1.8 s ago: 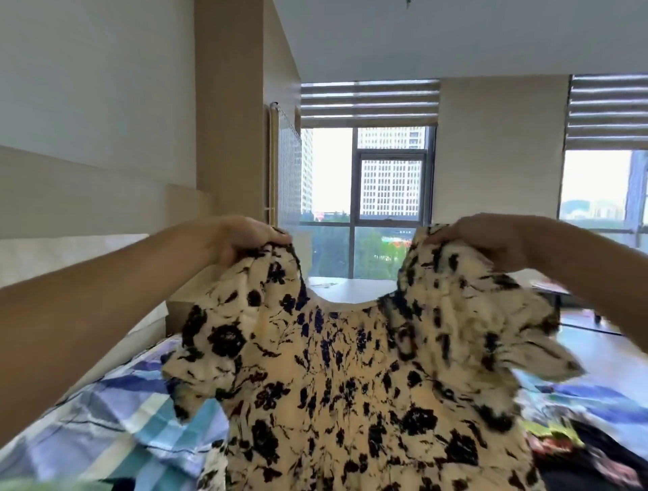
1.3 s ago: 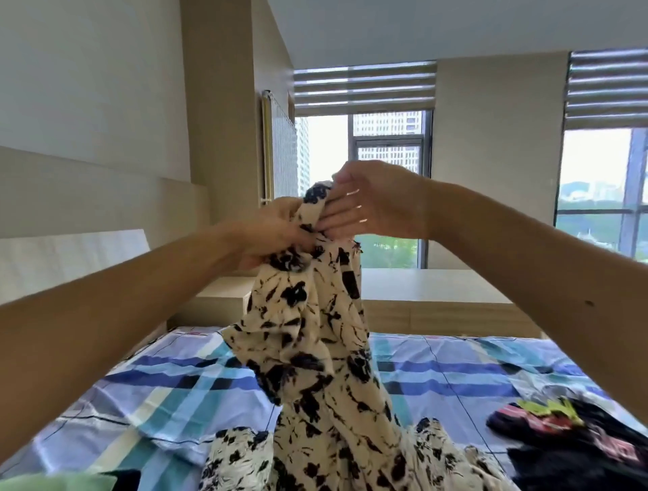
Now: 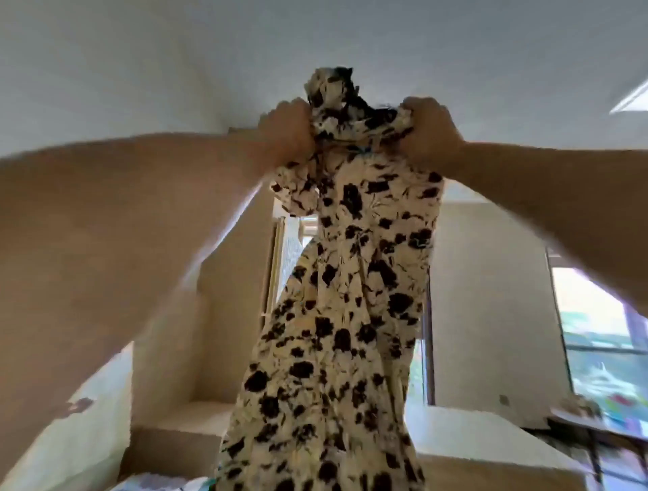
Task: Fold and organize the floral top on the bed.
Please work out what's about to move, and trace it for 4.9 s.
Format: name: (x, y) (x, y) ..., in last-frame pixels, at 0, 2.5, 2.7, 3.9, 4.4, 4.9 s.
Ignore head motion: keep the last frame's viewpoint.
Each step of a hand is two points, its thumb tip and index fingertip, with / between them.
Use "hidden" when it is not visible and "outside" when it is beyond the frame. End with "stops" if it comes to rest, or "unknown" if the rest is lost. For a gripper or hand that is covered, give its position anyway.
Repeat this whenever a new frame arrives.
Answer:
cream top with black floral print: (344, 324) hidden outside outside outside outside

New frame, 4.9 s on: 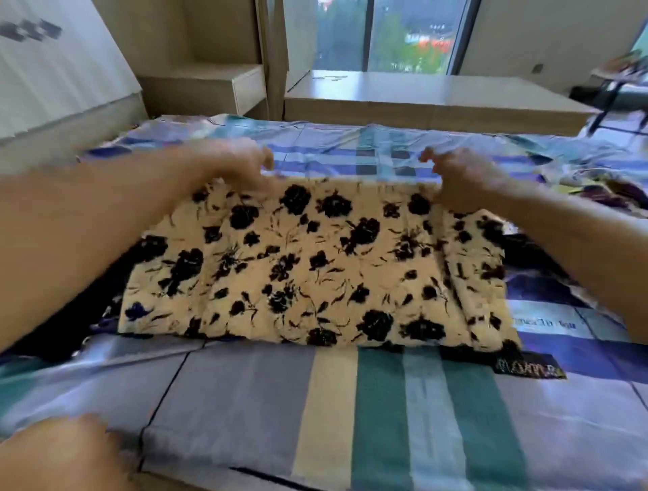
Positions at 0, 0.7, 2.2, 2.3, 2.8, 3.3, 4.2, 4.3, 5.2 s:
cream top with black floral print: (319, 263) (324, 287) (275, 280) (275, 278) (299, 285) (339, 305) (367, 303) (376, 304) (400, 301)
left hand: (265, 190)/(267, 176) (294, 269)/(278, 244) (331, 263)/(311, 258) (327, 261)/(308, 253) (398, 271)/(399, 254) (332, 297)/(324, 259) (295, 258)/(295, 200) (336, 249)/(338, 183) (419, 301)/(403, 264)
right hand: (422, 199)/(425, 167) (450, 285)/(479, 268) (399, 235)/(392, 231) (379, 267)/(385, 251) (405, 278)/(428, 244) (372, 306)/(387, 269) (355, 281)/(371, 242) (368, 260)/(378, 230) (451, 301)/(460, 294)

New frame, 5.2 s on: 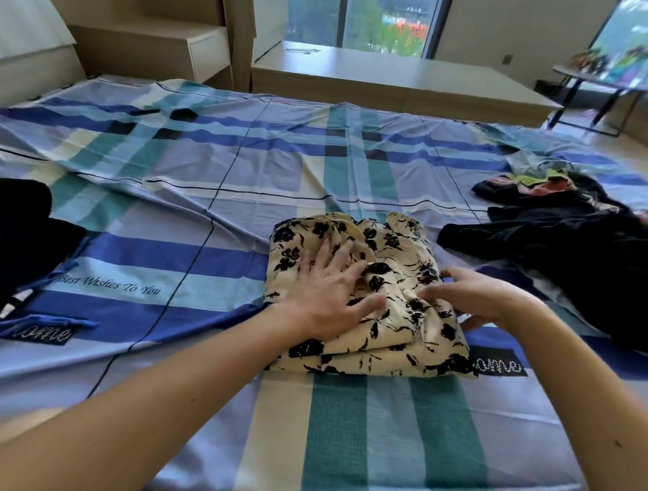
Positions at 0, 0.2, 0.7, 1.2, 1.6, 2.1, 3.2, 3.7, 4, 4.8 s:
cream top with black floral print: (364, 296) (367, 296) (374, 296) (366, 283) (322, 294) (311, 287) (353, 313) (364, 280) (152, 137) outside
left hand: (384, 297)/(370, 255) (378, 263)/(378, 210) (385, 316)/(379, 271) (342, 319)/(342, 320) (257, 209)/(265, 261) (291, 240)/(294, 219) (316, 296)/(301, 298) (273, 254)/(264, 249) outside outside
right hand: (418, 297)/(427, 288) (409, 299)/(428, 281) (410, 304)/(412, 298) (352, 266)/(363, 241) (256, 268)/(264, 248) (256, 295)/(286, 259) (391, 308)/(407, 285) (386, 279)/(400, 234) (107, 132)/(130, 80) outside

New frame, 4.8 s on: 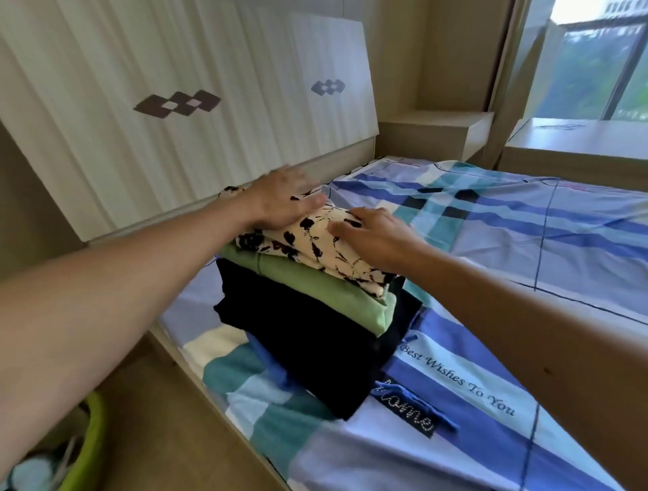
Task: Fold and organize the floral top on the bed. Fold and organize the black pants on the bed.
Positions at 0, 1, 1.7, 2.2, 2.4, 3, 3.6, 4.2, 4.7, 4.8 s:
cream top with black floral print: (309, 241) (312, 248) (306, 223) (294, 257) (297, 267) (302, 258) (302, 258) hidden hidden hidden
left hand: (330, 198)/(320, 181) (337, 215)/(326, 205) (289, 220)/(324, 194) (314, 246)/(302, 201) (296, 271)/(289, 217) (379, 225)/(361, 194) outside outside outside outside
right hand: (328, 218)/(343, 219) (327, 234)/(356, 209) (369, 233)/(341, 198) (313, 272)/(345, 221) (310, 283)/(342, 228) (378, 252)/(411, 201) outside outside unknown

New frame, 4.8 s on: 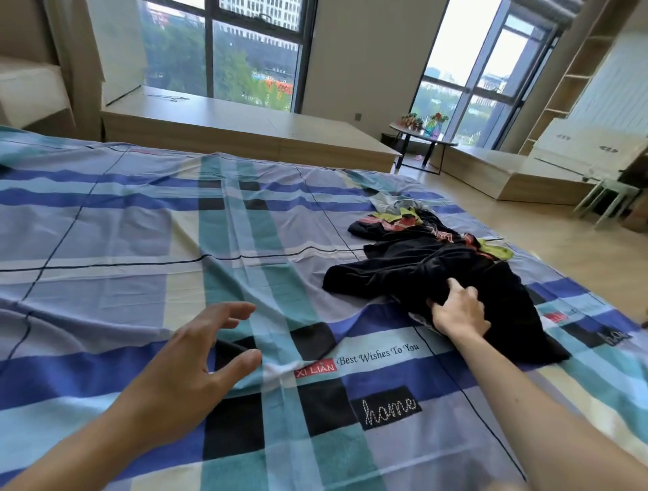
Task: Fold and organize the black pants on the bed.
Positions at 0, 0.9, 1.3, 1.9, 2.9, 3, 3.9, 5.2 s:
black pants: (466, 289) (216, 339) (196, 340) (196, 370) (269, 395) (274, 408) (310, 401) (287, 411)
left hand: (258, 355)/(257, 311) (255, 364)/(238, 337) (124, 271)/(116, 261) (69, 346)/(123, 267) (181, 387)/(210, 343) (200, 440)/(207, 416) (262, 400)/(241, 319) (177, 425)/(175, 389)
right hand: (428, 303)/(446, 286) (261, 328)/(279, 327) (362, 257)/(361, 264) (344, 274)/(356, 269) (335, 377)/(303, 352) (315, 409)/(295, 391) (284, 364)/(269, 331) (358, 340)/(344, 308)

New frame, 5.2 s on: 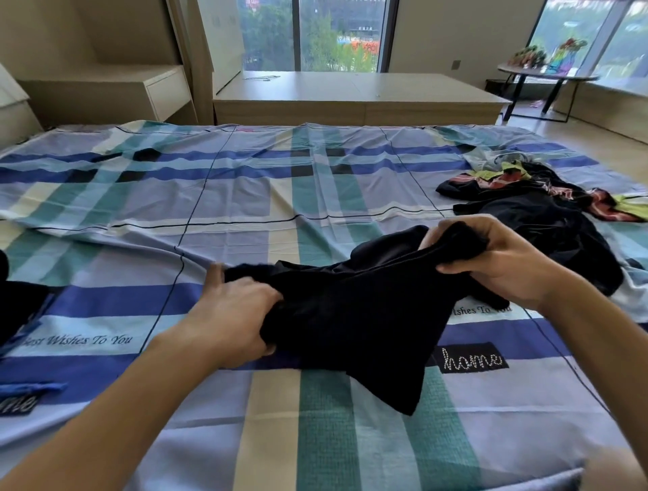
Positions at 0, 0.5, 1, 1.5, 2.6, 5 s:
black pants: (364, 309) (376, 306) (383, 303) (388, 316) outside hidden
left hand: (282, 337)/(279, 311) (304, 299)/(295, 286) (310, 311)/(300, 292) (325, 322)/(294, 310) unknown
right hand: (436, 278)/(424, 253) (457, 270)/(448, 242) (463, 261)/(485, 249) (473, 295)/(446, 269) unknown

